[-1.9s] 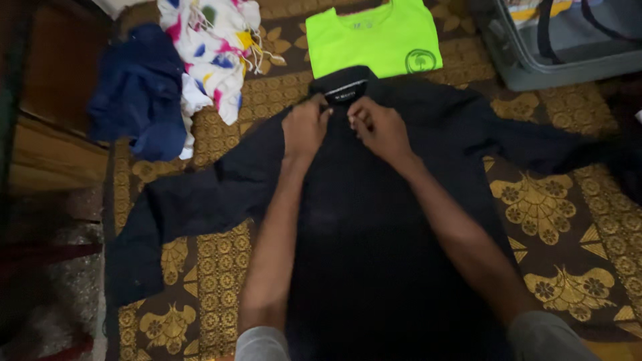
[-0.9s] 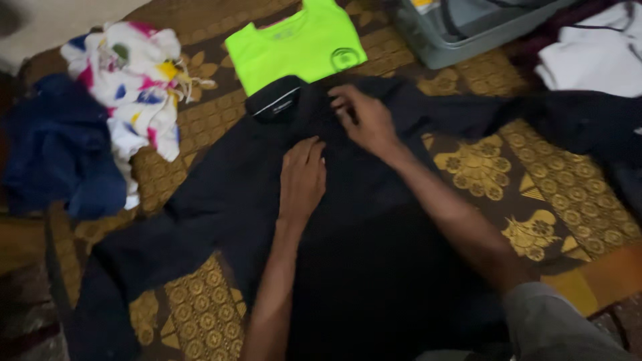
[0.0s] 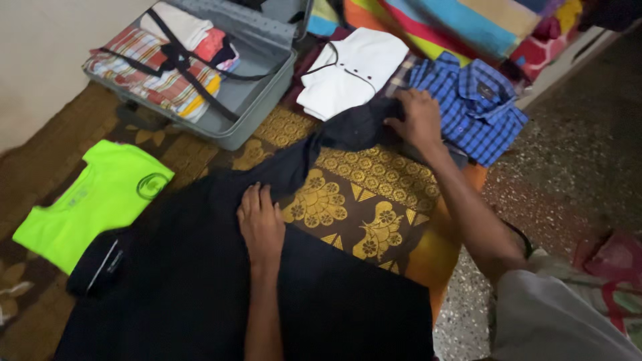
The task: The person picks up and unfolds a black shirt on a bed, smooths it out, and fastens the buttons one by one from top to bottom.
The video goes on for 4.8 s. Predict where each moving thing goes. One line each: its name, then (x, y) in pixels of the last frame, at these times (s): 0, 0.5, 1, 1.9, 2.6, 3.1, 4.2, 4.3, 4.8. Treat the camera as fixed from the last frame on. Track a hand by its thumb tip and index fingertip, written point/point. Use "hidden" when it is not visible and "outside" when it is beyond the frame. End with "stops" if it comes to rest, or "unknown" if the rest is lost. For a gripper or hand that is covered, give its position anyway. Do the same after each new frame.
black button-up shirt: (231, 306) (227, 326) (231, 329) (238, 318) (229, 316) (232, 326) outside outside outside
left hand: (276, 202)/(267, 185) (262, 210)/(256, 202) (258, 207)/(244, 189) (268, 205)/(266, 194) (265, 208)/(266, 195) (285, 248)/(263, 225) outside outside outside
right hand: (389, 122)/(395, 96) (418, 165)/(411, 180) (403, 122)/(406, 117) (249, 167)/(247, 162) (282, 194)/(272, 179) (321, 221)/(320, 190) (390, 319)/(389, 303) (386, 322)/(386, 305) outside

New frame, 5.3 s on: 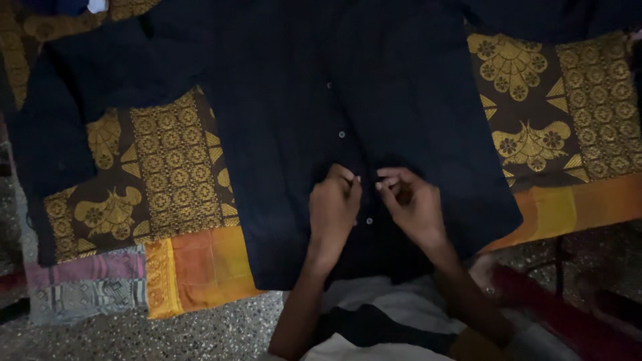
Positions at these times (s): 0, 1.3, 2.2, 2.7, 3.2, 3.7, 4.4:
left hand: (358, 177)/(353, 178) (376, 229)/(366, 227) (375, 224)/(370, 226) (375, 223)/(373, 226) stops
right hand: (381, 186)/(383, 173) (386, 207)/(385, 192) (385, 218)/(388, 203) (385, 226)/(389, 216) (396, 224)/(391, 212) (391, 229)/(386, 219) (391, 231)/(385, 218)

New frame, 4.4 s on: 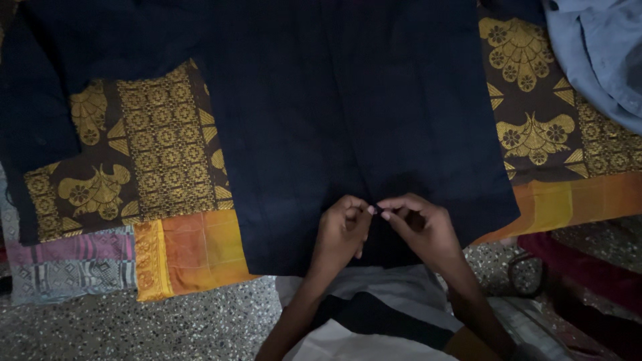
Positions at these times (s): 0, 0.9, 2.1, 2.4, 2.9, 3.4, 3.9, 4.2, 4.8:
left hand: (371, 210)/(371, 213) (370, 210)/(370, 215) (377, 214)/(372, 217) (376, 215)/(373, 215) (373, 212)/(369, 211) (352, 182)/(354, 176) (359, 170)/(360, 169) (368, 170)/(360, 170) (366, 171)/(364, 172)
right hand: (386, 216)/(380, 204) (382, 212)/(380, 196) (377, 226)/(377, 201) (383, 219)/(384, 199) (378, 218)/(383, 209) (387, 188)/(389, 175) (377, 173)/(382, 167) (381, 176)/(384, 167) (373, 175)/(375, 166)

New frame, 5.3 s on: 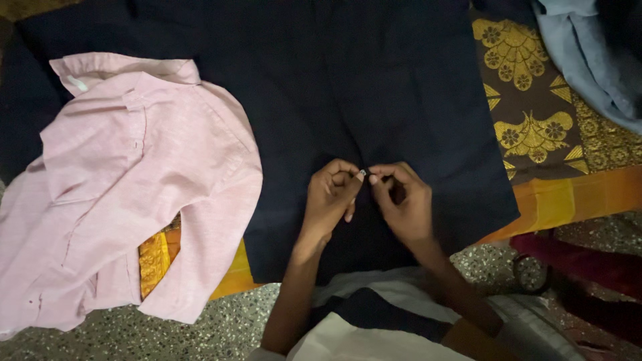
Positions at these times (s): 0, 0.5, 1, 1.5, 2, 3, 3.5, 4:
left hand: (362, 175)/(362, 177) (363, 180)/(363, 180) (369, 178)/(364, 181) (363, 175)/(359, 180) (362, 173)/(362, 177) (342, 122)/(346, 122) (347, 122)/(346, 120) (349, 121)/(348, 119)
right hand: (373, 177)/(371, 169) (370, 182)/(370, 170) (368, 180)/(372, 171) (370, 178)/(370, 169) (375, 173)/(372, 173) (365, 127)/(365, 117) (362, 124)/(362, 117) (362, 123)/(361, 113)

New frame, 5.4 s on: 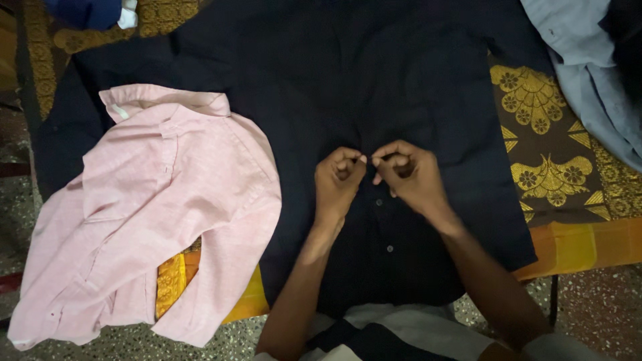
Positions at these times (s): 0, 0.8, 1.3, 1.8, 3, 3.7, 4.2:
left hand: (365, 159)/(366, 161) (364, 160)/(365, 161) (362, 160)/(361, 162) (366, 164)/(365, 166) (354, 104)/(352, 109) (352, 106)/(353, 109) (358, 111)/(357, 112)
right hand: (376, 163)/(374, 158) (377, 161)/(374, 158) (380, 151)/(381, 146) (353, 128)/(364, 110) (371, 106)/(369, 103) (365, 109)/(360, 102) (368, 108)/(365, 106)

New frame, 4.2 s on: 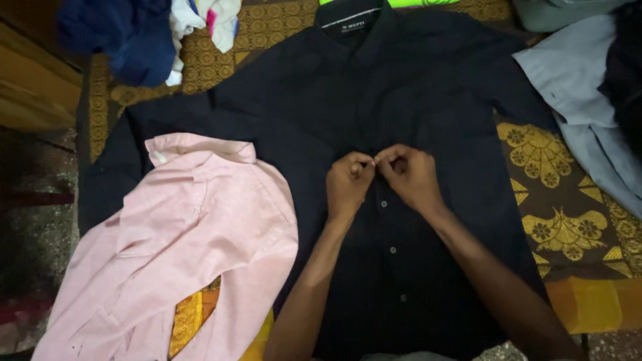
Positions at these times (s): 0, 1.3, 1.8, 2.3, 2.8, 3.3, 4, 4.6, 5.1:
left hand: (373, 162)/(372, 163) (373, 160)/(372, 162) (375, 161)/(373, 162) (373, 160)/(374, 161) (371, 160)/(375, 163) (371, 159)/(373, 161) (369, 158)/(371, 160) (369, 166)/(368, 163) (354, 135)/(354, 133)
right hand: (382, 160)/(380, 157) (389, 163)/(389, 152) (386, 164)/(384, 153) (387, 158)/(387, 143) (378, 165)/(383, 143) (381, 161)/(387, 145) (381, 160)/(386, 150) (357, 132)/(373, 113) (379, 118)/(378, 119)

